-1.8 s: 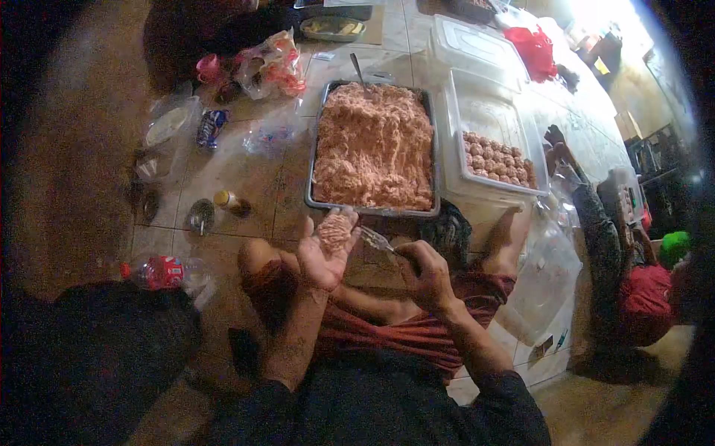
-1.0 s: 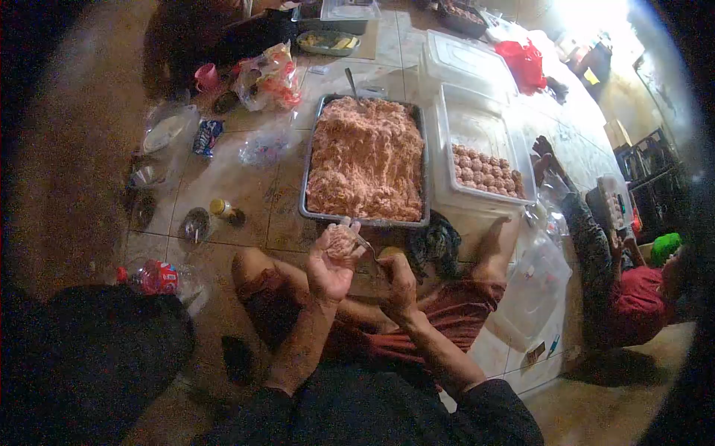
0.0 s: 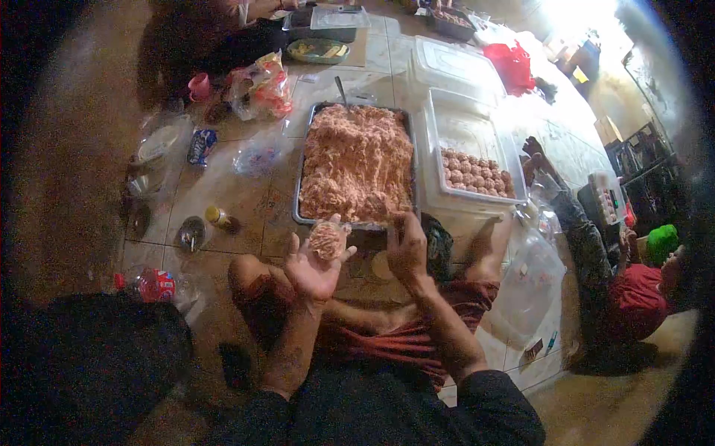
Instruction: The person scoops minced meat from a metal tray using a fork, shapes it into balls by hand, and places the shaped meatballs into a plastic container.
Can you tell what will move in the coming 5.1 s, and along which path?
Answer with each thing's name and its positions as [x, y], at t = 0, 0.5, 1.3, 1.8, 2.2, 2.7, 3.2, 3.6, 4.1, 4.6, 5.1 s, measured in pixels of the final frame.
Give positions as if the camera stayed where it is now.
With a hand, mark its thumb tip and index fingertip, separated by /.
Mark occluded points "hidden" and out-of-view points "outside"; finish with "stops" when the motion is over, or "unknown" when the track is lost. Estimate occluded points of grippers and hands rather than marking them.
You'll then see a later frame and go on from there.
metal fork: [391, 216] [406, 211] [410, 241] [413, 230] [419, 238] [408, 230] [382, 239] [385, 233] [386, 234] [392, 227] [375, 238]
minced meat ball in a wrapper: [326, 241] [319, 240] [324, 243] [321, 249] [325, 248] [324, 248] [327, 253] [322, 258] [321, 259] [323, 257] [333, 256]
left hand: [290, 235]/[326, 218] [282, 229]/[318, 214] [281, 229]/[327, 211] [281, 232]/[324, 214] [287, 232]/[327, 216] [284, 231]/[328, 217] [282, 235]/[330, 219] [282, 234]/[325, 232] [283, 234]/[328, 225] [288, 238]/[314, 238] [297, 233]/[340, 226]
right hand: [392, 224]/[395, 218] [413, 221]/[413, 216] [417, 256]/[418, 252] [415, 237]/[418, 237] [426, 252]/[428, 250] [418, 242]/[420, 236] [392, 253]/[393, 247] [395, 253]/[397, 246] [397, 249]/[399, 245] [394, 250]/[397, 243] [385, 246]/[387, 238]

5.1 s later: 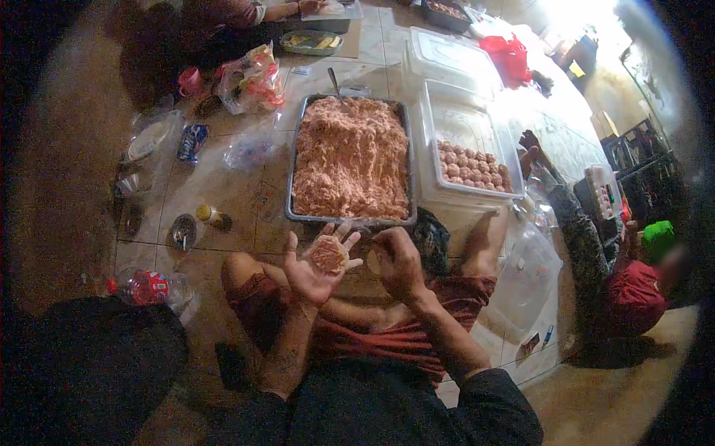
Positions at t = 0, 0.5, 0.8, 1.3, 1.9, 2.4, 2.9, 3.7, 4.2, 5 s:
metal fork: [371, 235] [375, 234] [363, 256] [368, 261] [375, 235] [363, 259] [354, 252] [366, 236] [395, 245] [395, 231]
minced meat ball in a wrapper: [327, 254] [329, 256] [338, 265] [333, 267] [349, 268] [342, 254] [315, 235] [320, 235] [316, 246] [315, 255]
left hand: [290, 231]/[335, 224] [297, 230]/[340, 228] [310, 231]/[356, 238] [315, 234]/[352, 242] [357, 263]/[358, 253] [364, 256]/[355, 253] [279, 241]/[306, 231] [284, 237]/[321, 230] [343, 251]/[332, 241] [339, 258]/[329, 254]
right hand: [381, 243]/[384, 235] [392, 243]/[391, 235] [384, 265]/[378, 254] [387, 271]/[382, 258] [373, 259]/[376, 248] [382, 277]/[376, 262] [367, 270]/[365, 255] [373, 261]/[372, 245] [398, 251]/[397, 255] [395, 235]/[392, 236]

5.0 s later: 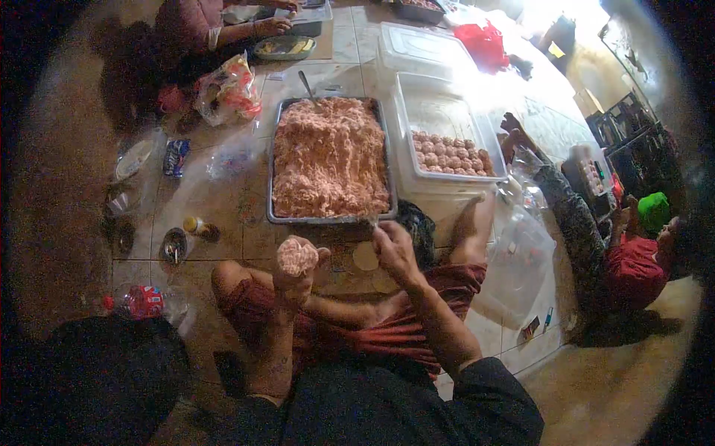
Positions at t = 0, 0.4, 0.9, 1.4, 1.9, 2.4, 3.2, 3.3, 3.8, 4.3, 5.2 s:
metal fork: [375, 225] [383, 235] [383, 230] [370, 257] [351, 255] [341, 260] [359, 275] [349, 278] [345, 260] [342, 257] [366, 250]
minced meat ball in a wrapper: [296, 255] [302, 254] [309, 253] [317, 251] [315, 244] [318, 248] [298, 255] [313, 258] [314, 247] [321, 245] [315, 257]
left hand: [320, 256]/[310, 253] [322, 256]/[314, 252] [329, 257]/[320, 252] [347, 252]/[332, 242] [328, 241]/[325, 237] [339, 255]/[331, 241] [329, 264]/[311, 242] [338, 267]/[324, 252] [332, 255]/[320, 251] [339, 253]/[325, 248] [343, 258]/[329, 252]
right hand: [376, 229]/[374, 230] [385, 238]/[384, 245] [382, 233]/[380, 234] [379, 268]/[376, 267] [363, 265]/[360, 262] [357, 272]/[349, 266] [362, 286]/[355, 280] [350, 286]/[342, 279] [367, 270]/[364, 263] [363, 272]/[365, 269] [367, 269]/[369, 262]

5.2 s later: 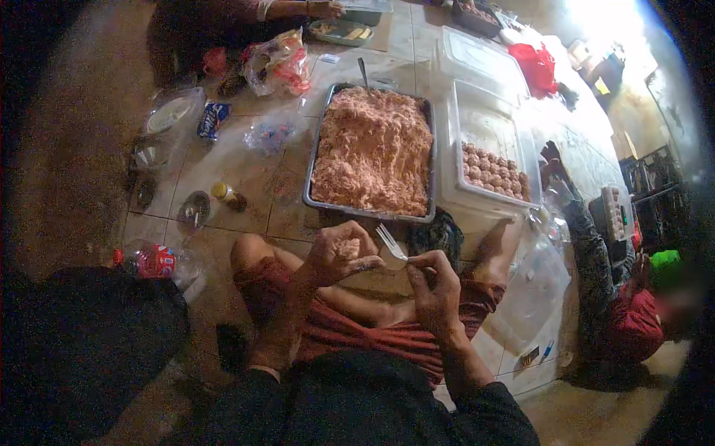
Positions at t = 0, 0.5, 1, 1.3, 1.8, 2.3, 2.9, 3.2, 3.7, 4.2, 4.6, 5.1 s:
metal fork: [397, 250] [382, 259] [374, 262] [421, 203] [411, 204] [401, 204] stops
minced meat ball in a wrapper: [349, 249] [357, 249] [356, 252] [350, 247] [411, 201] [534, 150] [515, 166] [522, 168] stops
dark blue cloth: [438, 235] [438, 235] [438, 235] [438, 235] [438, 235] [438, 235] [438, 235] [438, 235] [444, 236] [482, 253] [479, 245] [442, 274]
left hand: [380, 255]/[365, 247] [383, 258]/[369, 241] [377, 268]/[366, 251] [370, 269]/[364, 244] [334, 228]/[342, 205] [282, 221]/[299, 217] [287, 222]/[296, 226] [291, 221]/[308, 219] [305, 208]/[377, 214] [415, 209]/[458, 218] [428, 295]/[439, 248] [443, 210]/[458, 151]
right hand: [403, 271]/[406, 264] [404, 274]/[406, 268] [401, 275]/[403, 270] [430, 226]/[431, 216] [407, 207]/[409, 184] [532, 152]/[531, 150] [516, 174]/[513, 171] [536, 157]/[536, 155] [430, 241]/[444, 227] [453, 250]/[473, 229] [462, 227]/[468, 214] [430, 274]/[429, 257]

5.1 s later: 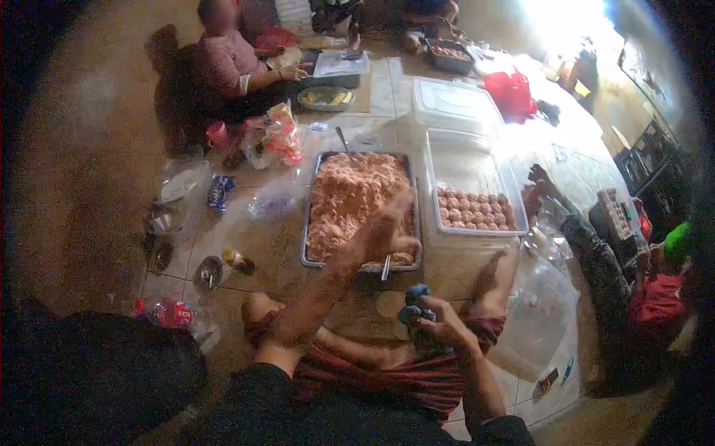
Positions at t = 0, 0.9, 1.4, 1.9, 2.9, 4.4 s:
dark blue cloth: [416, 312] [424, 317] [449, 275] [443, 273] [431, 288] [431, 288]
thin round dumpling wrapper: hidden hidden hidden [390, 303] [396, 305] [356, 297]
left hand: [417, 255]/[421, 199] [439, 287]/[462, 269] [405, 317]/[410, 303] [383, 317]/[380, 311] [383, 328]/[388, 312] [358, 295]/[357, 297]
right hand: [417, 315]/[414, 300] [428, 282]/[439, 280] [449, 268]/[456, 271] [458, 271]/[467, 262] [414, 311]/[420, 307] [438, 266]/[441, 263]

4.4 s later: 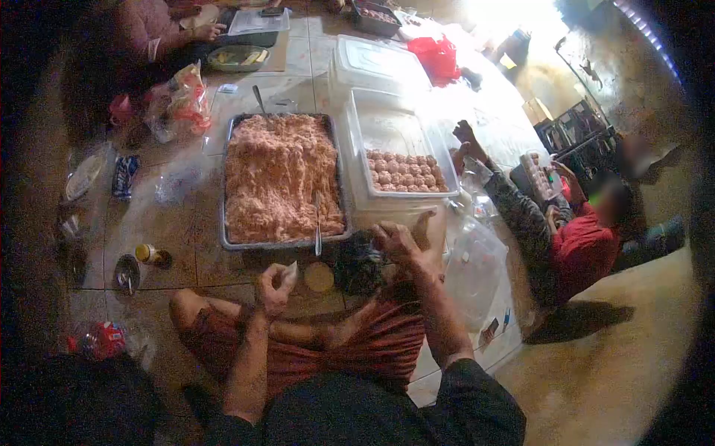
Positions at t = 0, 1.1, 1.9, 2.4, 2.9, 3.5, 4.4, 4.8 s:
clear plastic container of meatballs: [401, 144] [392, 154] [420, 165] [406, 164] [401, 171] [406, 152] [404, 149] [404, 159]
thin round dumpling wrapper: [288, 275] [244, 277] [243, 282] [244, 281] stops
left hand: [290, 273]/[289, 275] [234, 276]/[239, 270] [233, 281]/[235, 272] [232, 281]/[235, 273] [234, 277]/[239, 273] [239, 283]/[240, 277] [238, 278]/[241, 276] [239, 276]/[243, 274]
right hand: [372, 232]/[374, 229] [438, 132]/[442, 135] [431, 190]/[424, 191] [458, 201]/[458, 204] [436, 215]/[427, 218] [415, 194]/[404, 201] [401, 189]/[399, 196] [409, 201]/[401, 218]

